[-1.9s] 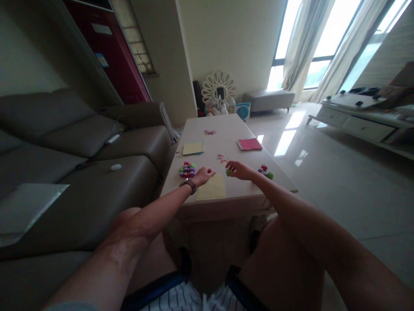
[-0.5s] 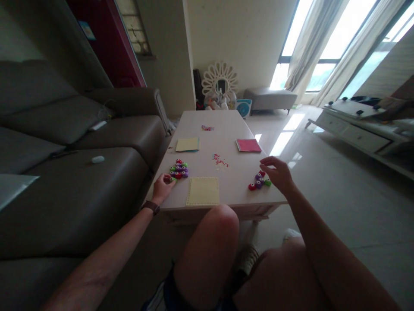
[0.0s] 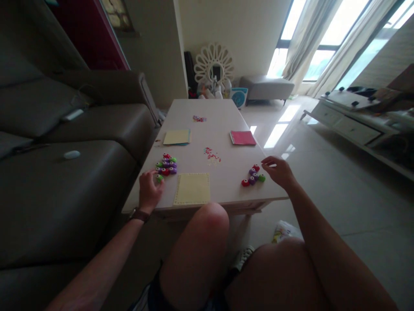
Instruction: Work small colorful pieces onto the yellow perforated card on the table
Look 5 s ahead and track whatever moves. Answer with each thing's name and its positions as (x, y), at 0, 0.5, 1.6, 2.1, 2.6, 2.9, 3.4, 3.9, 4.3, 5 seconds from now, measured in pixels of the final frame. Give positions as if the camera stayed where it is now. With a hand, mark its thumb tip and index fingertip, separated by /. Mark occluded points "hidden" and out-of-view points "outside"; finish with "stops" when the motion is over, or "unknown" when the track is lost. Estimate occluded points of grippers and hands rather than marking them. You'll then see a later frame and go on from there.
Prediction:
purple craft punch: (252, 181) (252, 181) (252, 181) (252, 181) (252, 178) (238, 174) (218, 181) stops
yellow perforated card: (193, 188) (193, 188) (190, 187) (188, 188) (196, 180) stops
left hand: (163, 180)/(160, 173) (197, 195)/(201, 194) (200, 204)/(201, 201) (199, 201)/(200, 201) (208, 192)/(209, 193) stops
right hand: (263, 165)/(263, 165) (262, 172)/(261, 173) (253, 181)/(252, 180) unknown

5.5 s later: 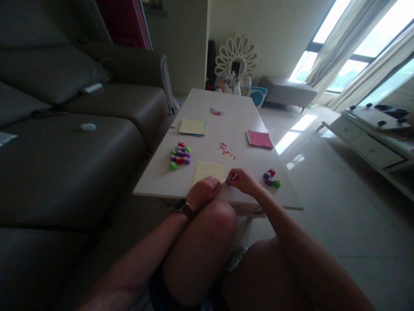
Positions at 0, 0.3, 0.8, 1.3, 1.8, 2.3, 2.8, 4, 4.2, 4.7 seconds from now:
purple craft punch: (230, 180) (230, 179) (230, 180) (229, 180) (228, 180) (228, 180) (225, 178) (234, 176) (235, 175) (240, 175)
left hand: (220, 187)/(218, 189) (220, 187)/(218, 189) (220, 187)/(219, 190) (221, 190)/(219, 190) (223, 192)/(221, 189) (222, 193)/(222, 189) (221, 192)/(221, 187) (220, 189)/(225, 177) (220, 190)/(224, 181) (219, 190)/(223, 185)
right hand: (228, 181)/(229, 180) (228, 181)/(229, 180) (229, 181)/(229, 180) (229, 181)/(229, 179) (228, 180)/(228, 179) (229, 177)/(229, 178) (226, 175)/(226, 176) (233, 173)/(234, 175) (235, 174)/(236, 172) (240, 176)/(239, 173)

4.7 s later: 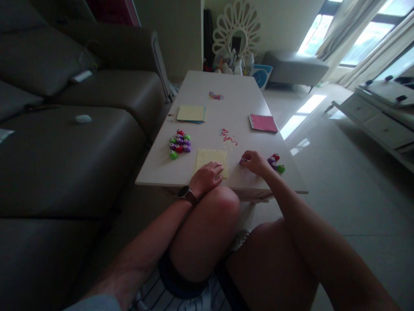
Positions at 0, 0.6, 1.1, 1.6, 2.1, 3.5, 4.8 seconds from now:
purple craft punch: (243, 162) (242, 164) (243, 163) (231, 162) (221, 167) (179, 157) (179, 157)
red craft punch: (263, 170) (263, 170) (263, 170) (263, 170) (263, 170) (262, 171) (244, 168)
left hand: (221, 177)/(225, 172) (220, 176)/(225, 171) (220, 177)/(224, 172) (219, 172)/(221, 163) (220, 170)/(220, 165) (211, 172)/(214, 169) (220, 175)/(228, 173)
right hand: (242, 162)/(241, 160) (242, 163)/(235, 153) (243, 166)/(239, 158) (233, 166)/(227, 158) (224, 170)/(219, 162) (262, 172)/(261, 167) (244, 169)/(244, 167)

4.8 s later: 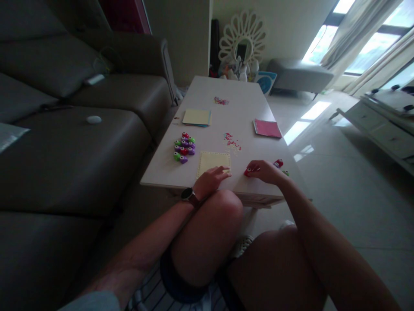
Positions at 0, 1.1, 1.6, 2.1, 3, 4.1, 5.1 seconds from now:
red craft punch: (248, 173) (235, 170) (235, 170) (235, 170) (232, 170) (234, 171) (247, 164)
left hand: (223, 179)/(231, 177) (224, 177)/(225, 177) (226, 181)/(227, 178) (228, 181)/(229, 178) (227, 181)/(230, 174) (225, 180)/(236, 168) (225, 180)/(229, 176)
right hand: (247, 174)/(247, 172) (234, 170)/(236, 169) (234, 172)/(234, 169) (236, 169)/(235, 171) (232, 168)/(232, 170) (233, 169)/(233, 167) (248, 167)/(246, 165)

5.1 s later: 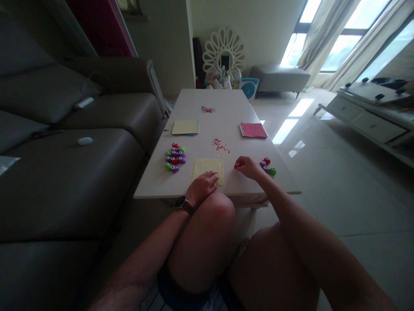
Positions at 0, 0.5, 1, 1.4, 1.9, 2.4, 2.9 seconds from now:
red craft punch: (237, 166) (241, 167) (242, 169) (232, 167) (212, 174) (178, 168) (176, 168)
left hand: (216, 184)/(220, 179) (216, 184)/(220, 180) (217, 184)/(220, 180) (215, 181)/(217, 172) (212, 176)/(215, 170) (180, 171)/(185, 165) (178, 172)/(183, 164)
right hand: (238, 169)/(236, 166) (240, 171)/(234, 166) (241, 169)/(235, 160) (233, 171)/(228, 162) (213, 176)/(213, 166) (226, 166)/(225, 160) (263, 154)/(262, 152)

